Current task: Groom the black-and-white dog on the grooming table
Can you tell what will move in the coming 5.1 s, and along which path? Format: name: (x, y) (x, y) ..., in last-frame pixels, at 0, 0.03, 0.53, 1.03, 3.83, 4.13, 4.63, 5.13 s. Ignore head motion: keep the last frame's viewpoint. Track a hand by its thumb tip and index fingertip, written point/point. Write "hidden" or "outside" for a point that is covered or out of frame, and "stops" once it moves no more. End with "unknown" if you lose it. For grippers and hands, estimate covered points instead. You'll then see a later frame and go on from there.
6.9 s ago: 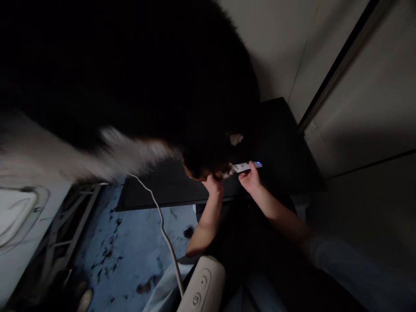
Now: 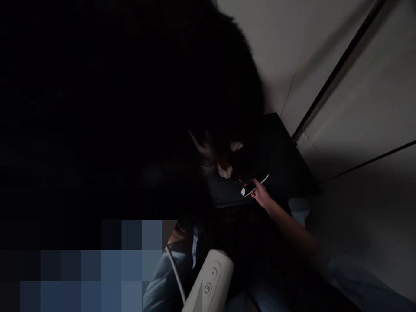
white electric pet trimmer: (255, 185) (253, 185) (235, 193) (238, 194) (237, 201) (238, 203) (240, 206) (236, 200)
right hand: (251, 179)/(250, 182) (249, 179)/(248, 182) (228, 182)/(233, 185) (233, 195)/(237, 193) (222, 203)/(226, 204) (221, 206)/(225, 206) (232, 213)/(233, 204) (226, 209)/(225, 201)

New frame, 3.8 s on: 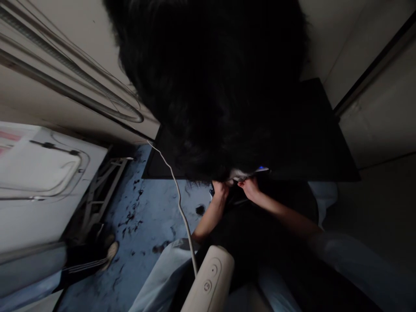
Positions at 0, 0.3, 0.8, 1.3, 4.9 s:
right hand: (239, 173)/(243, 175) (237, 175)/(242, 177) (247, 183)/(249, 176) (242, 178)/(242, 172) (248, 181)/(249, 179)

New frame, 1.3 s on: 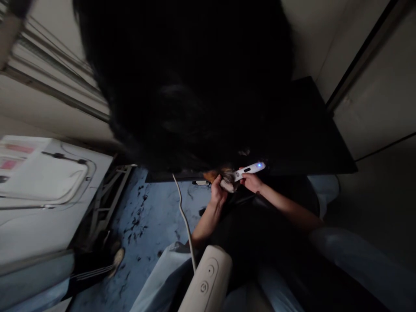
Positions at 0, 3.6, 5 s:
white electric pet trimmer: (250, 170) (253, 175) (283, 166)
left hand: (221, 173)/(226, 173) (223, 178)/(229, 180) (241, 170)/(242, 170)
right hand: (240, 176)/(240, 170) (245, 178)/(246, 176) (278, 161)/(274, 165)

